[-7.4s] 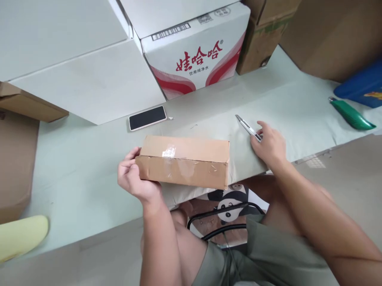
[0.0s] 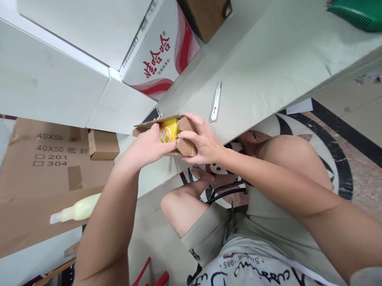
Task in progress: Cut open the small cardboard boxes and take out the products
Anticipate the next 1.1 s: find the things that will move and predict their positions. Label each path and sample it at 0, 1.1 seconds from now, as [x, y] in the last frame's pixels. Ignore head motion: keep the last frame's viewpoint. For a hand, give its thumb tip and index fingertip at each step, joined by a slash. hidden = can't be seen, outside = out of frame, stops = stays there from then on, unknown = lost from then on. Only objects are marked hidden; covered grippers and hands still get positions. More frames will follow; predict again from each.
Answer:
small long brown cardboard box: [170, 135] [160, 128]
right hand: [180, 157]/[173, 135] [176, 161]/[175, 122]

